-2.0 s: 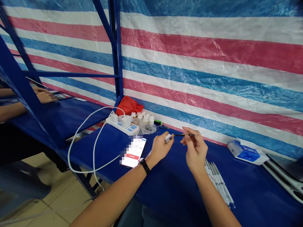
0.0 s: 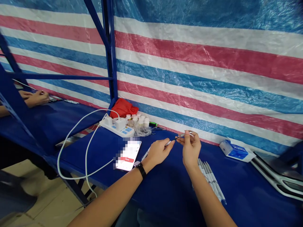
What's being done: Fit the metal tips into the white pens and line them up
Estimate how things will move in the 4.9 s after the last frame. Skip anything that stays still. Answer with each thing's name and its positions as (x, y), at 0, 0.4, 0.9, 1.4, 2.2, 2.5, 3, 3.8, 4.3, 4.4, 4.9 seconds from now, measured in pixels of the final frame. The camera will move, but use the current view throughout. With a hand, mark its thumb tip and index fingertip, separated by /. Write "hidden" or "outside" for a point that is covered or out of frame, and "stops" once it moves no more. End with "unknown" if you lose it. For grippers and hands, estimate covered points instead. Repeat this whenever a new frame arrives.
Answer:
white pen: (168, 143) (169, 140) (175, 141) (175, 142) (175, 144) (172, 140) (173, 140) (175, 141) (175, 143) (178, 143) (177, 170)
gray pen grip with metal tip: (184, 135) (176, 137) (182, 139) (181, 139) (182, 140) (176, 137) (178, 137) (183, 137) (181, 135) (184, 135) hidden
left hand: (172, 142)/(166, 149) (170, 142)/(169, 148) (171, 144)/(173, 146) (172, 145)/(173, 148) (171, 146)/(172, 147) (168, 143)/(169, 144) (169, 143)/(171, 143) (170, 145)/(169, 146) (173, 147)/(170, 149) (173, 146)/(170, 149) (167, 150)/(163, 146)
right hand: (187, 129)/(187, 133) (175, 133)/(176, 136) (176, 132)/(181, 143) (177, 132)/(177, 137) (177, 133)/(181, 142) (176, 134)/(175, 135) (175, 134)/(173, 136) (178, 134)/(177, 139) (176, 135)/(176, 137) (177, 135)/(181, 133) (176, 154)/(174, 153)

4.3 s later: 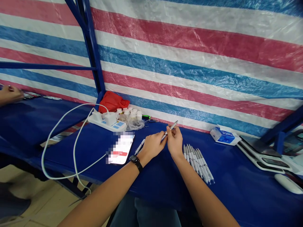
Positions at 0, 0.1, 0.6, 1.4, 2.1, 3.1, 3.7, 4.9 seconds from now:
white pen: (167, 133) (170, 133) (170, 159) hidden hidden hidden (175, 153) (175, 153)
white pen: (140, 146) (140, 146) (140, 146) (140, 146) hidden hidden hidden (168, 134)
thin dark pen refill: hidden hidden hidden hidden (148, 142) hidden (170, 122) (167, 125)
left hand: (166, 137)/(164, 140) (166, 137)/(163, 139) (160, 141)/(156, 137) (157, 143)/(156, 139) (145, 152)/(149, 146) (155, 140)/(158, 141) (167, 134)/(168, 137) (173, 139)/(171, 133)
right hand: (168, 125)/(168, 127) (170, 125)/(173, 123) (170, 144)/(168, 143) (166, 143)/(167, 137) (163, 143)/(165, 134) (163, 135)/(164, 135) (169, 124)/(167, 128) (165, 128)/(165, 131)

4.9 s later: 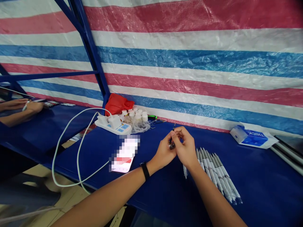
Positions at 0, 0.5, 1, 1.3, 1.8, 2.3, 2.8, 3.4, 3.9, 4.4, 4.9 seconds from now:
gray pen grip with metal tip: hidden hidden (188, 127) (186, 129) (186, 129) (178, 136) (178, 139) (178, 137) (175, 135) stops
thin dark pen refill: (174, 128) (162, 133) (176, 136) (176, 138) (176, 138) hidden hidden hidden hidden hidden hidden
left hand: (182, 144)/(180, 137) (174, 140)/(171, 136) (177, 140)/(179, 143) (180, 139)/(181, 148) (180, 140)/(181, 150) (180, 142)/(179, 151) (181, 144)/(174, 152) (181, 142)/(174, 152) (181, 140)/(173, 149) stops
right hand: (171, 132)/(171, 135) (166, 139)/(164, 141) (197, 120)/(195, 125) (193, 122)/(192, 126) (193, 121)/(192, 125) (180, 124)/(182, 130) (173, 128)/(181, 138) (172, 128)/(179, 126) (171, 129)/(179, 123) (175, 128)/(183, 118) (176, 128)/(183, 117)

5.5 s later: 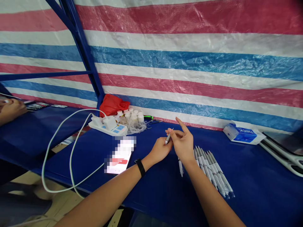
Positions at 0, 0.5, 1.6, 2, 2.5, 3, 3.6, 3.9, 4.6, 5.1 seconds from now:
gray pen grip with metal tip: (169, 135) (169, 133) (174, 136) (170, 131) (173, 131) (173, 130) (174, 130) (173, 129) (173, 129) (176, 130)
left hand: (175, 139)/(169, 148) (176, 139)/(174, 147) (177, 140)/(173, 148) (174, 137)/(177, 142) (173, 137)/(171, 142) (173, 135)/(173, 141) (175, 134)/(173, 143) (175, 133)/(174, 142) (176, 133)/(172, 144) (177, 134)/(171, 144)
right hand: (168, 128)/(174, 118) (169, 128)/(169, 125) (169, 128)/(176, 135) (168, 130)/(166, 128) (171, 127)/(173, 129) (174, 126)/(171, 125) (171, 128)/(174, 124) (171, 129)/(174, 123) (174, 129)/(176, 125) (175, 128)/(178, 122)

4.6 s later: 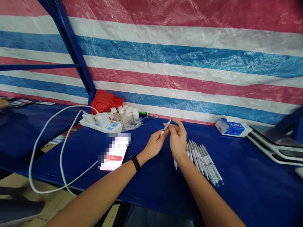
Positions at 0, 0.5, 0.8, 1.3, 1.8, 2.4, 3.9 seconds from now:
gray pen grip with metal tip: (168, 124) (170, 125) (169, 126) (170, 125) (171, 126) (171, 125) (175, 125)
right hand: (168, 124)/(170, 120) (169, 124)/(172, 117) (169, 124)/(171, 118) (168, 124)/(172, 120) (170, 124)/(173, 120) (168, 123)/(172, 121) (173, 121)/(177, 120)

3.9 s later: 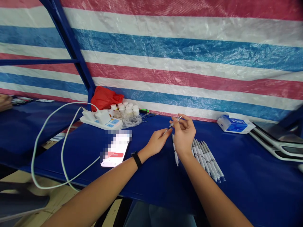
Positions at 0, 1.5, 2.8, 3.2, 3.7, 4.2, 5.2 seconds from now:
white pen: (168, 129) (162, 131) (146, 143) (143, 146) (142, 147) (143, 148) hidden
gray pen grip with metal tip: (176, 121) (170, 121) (161, 140) (158, 138) (158, 138) (151, 144) (148, 146)
left hand: (173, 128)/(166, 138) (168, 126)/(166, 138) (146, 135)/(148, 132) (148, 133)/(148, 130) (149, 128)/(148, 127) (149, 130)/(148, 132) (150, 123)/(150, 124)
right hand: (174, 117)/(179, 116) (168, 119)/(164, 123) (152, 142)/(156, 144) (153, 140)/(153, 141) (154, 140)/(152, 136) (147, 152)/(149, 143) (168, 138)/(173, 140)

